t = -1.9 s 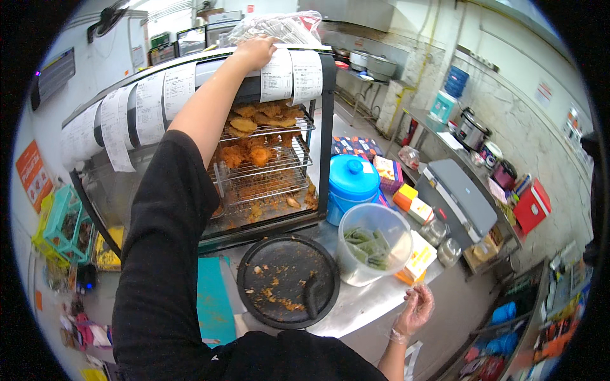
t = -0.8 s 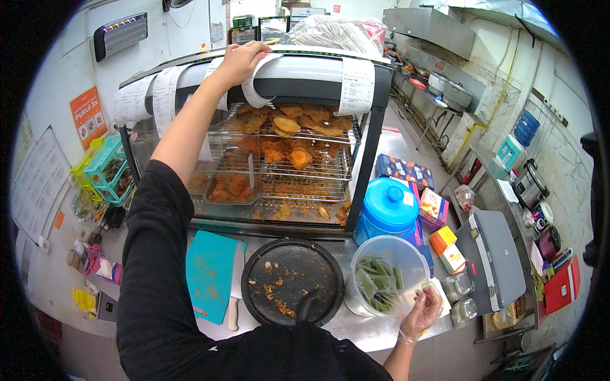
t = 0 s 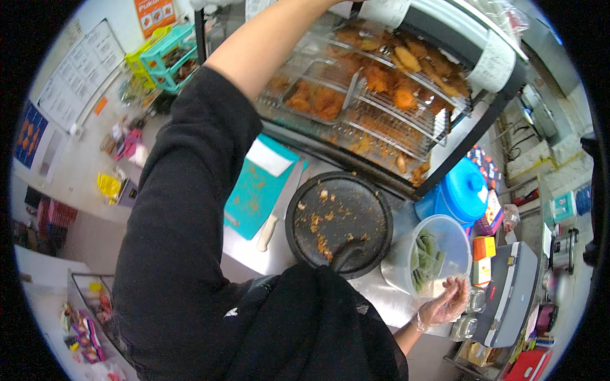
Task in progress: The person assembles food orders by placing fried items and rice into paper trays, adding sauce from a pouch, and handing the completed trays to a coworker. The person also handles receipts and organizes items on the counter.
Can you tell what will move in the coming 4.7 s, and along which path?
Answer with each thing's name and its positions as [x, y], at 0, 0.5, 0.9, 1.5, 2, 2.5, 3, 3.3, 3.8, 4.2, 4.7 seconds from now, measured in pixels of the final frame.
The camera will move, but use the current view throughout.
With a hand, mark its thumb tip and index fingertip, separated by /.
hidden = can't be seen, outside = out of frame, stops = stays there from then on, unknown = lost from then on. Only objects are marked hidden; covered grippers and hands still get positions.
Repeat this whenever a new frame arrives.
long white receipt: [270, 157] [268, 150] [225, 20] outside outside outside outside outside outside stops
left hand: outside [285, 168]/[282, 156] [255, 2]/outside outside outside outside outside outside [157, 240]/[183, 251] [105, 171]/[120, 165] [81, 294]/[125, 275]
right hand: [455, 287]/[464, 281] [430, 257]/[438, 249] [417, 14]/[419, 2] outside outside outside outside outside [490, 287]/[517, 269] outside outside

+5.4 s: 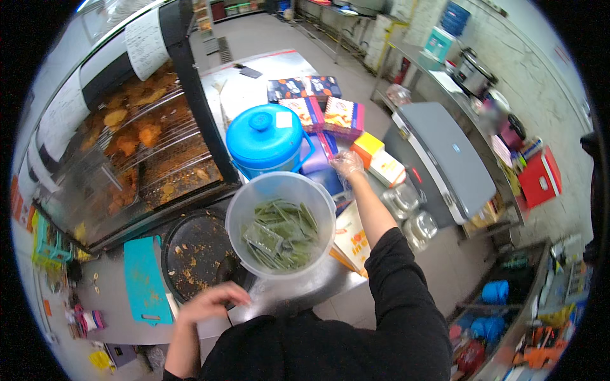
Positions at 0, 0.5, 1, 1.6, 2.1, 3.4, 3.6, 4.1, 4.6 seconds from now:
pink and purple paper tray: [319, 154] [331, 131] [240, 307] [150, 311] [111, 289] [116, 263] stops
pink and purple paper tray with rice: [91, 321] [91, 321] [91, 321] [91, 321] [89, 318] [116, 296] stops
grey cooler lid: [446, 157] [446, 157] [446, 157] [446, 157] hidden [455, 158] [453, 156] [491, 125] [494, 121]
left hand: [232, 315]/[248, 302] [239, 315]/[241, 301] [205, 306]/[246, 304] [125, 318]/[132, 311] [102, 314]/[96, 314] [345, 291]/[361, 281] [387, 235]/[396, 223] [419, 160]/[413, 150] [411, 158]/[407, 138]
right hand: [330, 166]/[340, 160] [333, 131]/[333, 125] [250, 306]/[258, 313] [147, 308]/[158, 303] [112, 302]/[118, 299] [451, 201]/[463, 190] [444, 196]/[454, 179] [514, 142]/[521, 137] [516, 144]/[522, 139]

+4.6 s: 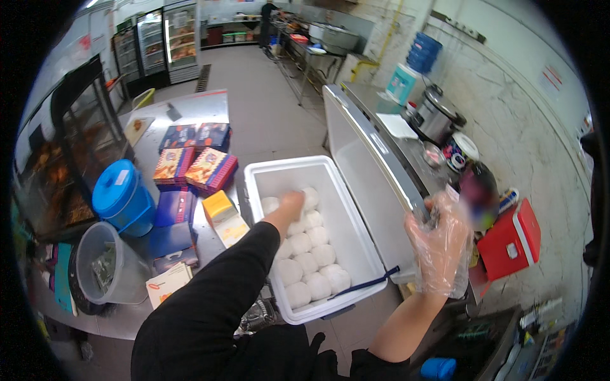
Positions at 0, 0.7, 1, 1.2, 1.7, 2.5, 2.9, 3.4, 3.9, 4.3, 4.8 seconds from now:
grey cooler lid: [376, 176] [298, 230] [302, 223] stops
paper-wrapped rice ball: [307, 198] [134, 346] [107, 333] [74, 309] [32, 265] hidden hidden hidden hidden hidden [46, 251]
left hand: [299, 221]/[301, 196] [154, 346]/[160, 337] [123, 343]/[128, 332] [84, 311]/[89, 300] [38, 265]/[36, 270] [57, 245]/[56, 250] [55, 255]/[54, 252] [32, 187]/[37, 153] [37, 208]/[43, 166] [33, 232]/[39, 193] unknown
right hand: [414, 219]/[431, 209] [242, 267]/[248, 242] [127, 213]/[126, 194] [92, 205]/[93, 187] [83, 230]/[80, 219] [112, 287]/[110, 281] [51, 206]/[68, 160] [77, 126]/[92, 134] [50, 158]/[67, 160] [110, 57]/[127, 66] [131, 42]/[151, 55]

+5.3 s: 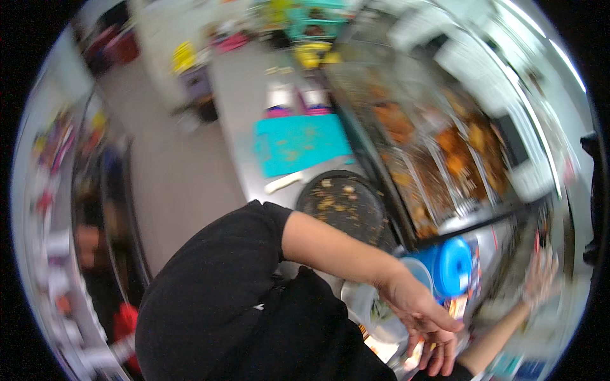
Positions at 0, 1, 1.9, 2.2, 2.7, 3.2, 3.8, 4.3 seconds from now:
clear pouch of brown sauce: hidden hidden [530, 282] [503, 290] [502, 309] [472, 248] [180, 118] [238, 119]
clear pouch of brown sauce: hidden hidden [529, 288] [500, 296] [498, 310] [459, 249] [178, 122] [236, 121]
stainless steel bowl: hidden hidden hidden hidden hidden hidden [207, 93] [242, 123]
left hand: [466, 328]/[443, 373] [260, 323]/[276, 326] [391, 285]/[395, 284] [399, 275]/[400, 270] [335, 236]/[338, 230] [131, 146]/[146, 146] [181, 175]/[195, 180] [175, 179]/[179, 188]
right hand: [564, 284]/[559, 255] [508, 245]/[503, 231] [522, 297]/[527, 313] [514, 286]/[521, 295] [524, 296]/[517, 297] [521, 230]/[505, 227] [191, 112]/[195, 122] [245, 122]/[250, 127]

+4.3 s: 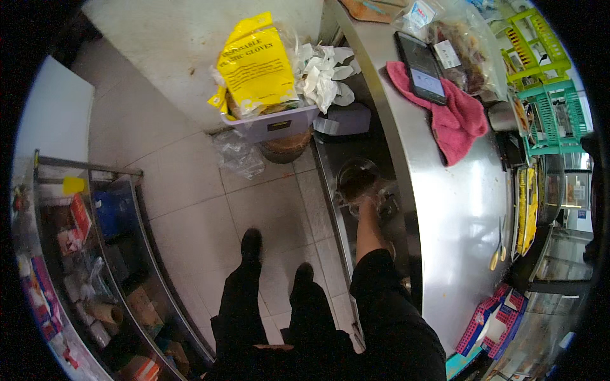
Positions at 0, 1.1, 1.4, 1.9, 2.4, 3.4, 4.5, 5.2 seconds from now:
clear pouch of brown sauce: [360, 184] [303, 241] [434, 254] [508, 235] [508, 235] [508, 235] [506, 217] [483, 205]
clear pouch of brown sauce: [355, 183] [269, 221] [382, 209] [493, 214] [494, 229] [566, 196] [523, 201] [523, 201]
stainless steel bowl: [360, 183] [273, 226] [403, 234] [503, 228] [513, 224] stops
yellow-handled scissors: [499, 248] [499, 248] [499, 248] [501, 241] [470, 257] [498, 298] [507, 274] [506, 246]
left hand: [279, 330]/[280, 327] [195, 206]/[218, 219] [346, 151]/[344, 170] [494, 201]/[510, 167] [501, 225]/[503, 217] [579, 200]/[579, 194] [528, 224]/[525, 219] [499, 178]/[496, 171]
right hand: [369, 187]/[371, 195] [298, 265]/[298, 260] [397, 277]/[397, 259] [477, 246]/[479, 240] [458, 255]/[462, 258] [468, 312]/[477, 306] [479, 286]/[494, 280] [477, 257]/[481, 261]

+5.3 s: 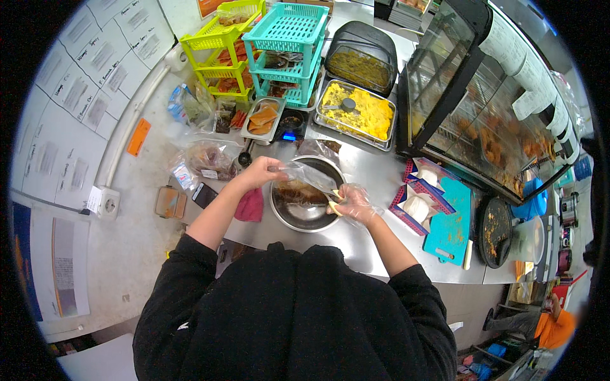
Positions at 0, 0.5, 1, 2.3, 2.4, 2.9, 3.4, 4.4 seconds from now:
clear pouch of brown sauce: [303, 189] [296, 184] [301, 185] [325, 256] [331, 253] [350, 232] [345, 212] [329, 179]
yellow-handled scissors: [328, 195] [318, 184] [319, 175] [367, 185] stops
left hand: [285, 178]/[287, 173] [292, 174]/[293, 171] [295, 171]/[292, 171] [323, 236]/[328, 236] [327, 232]/[332, 232] [333, 210]/[337, 213] [309, 194]/[308, 195] [287, 186]/[292, 189]
right hand: [329, 210]/[345, 201] [319, 192]/[330, 189] [317, 185]/[327, 182] [317, 274]/[331, 270] [332, 274]/[341, 269] [374, 247]/[374, 246] [379, 211]/[379, 210] [322, 162]/[323, 158]

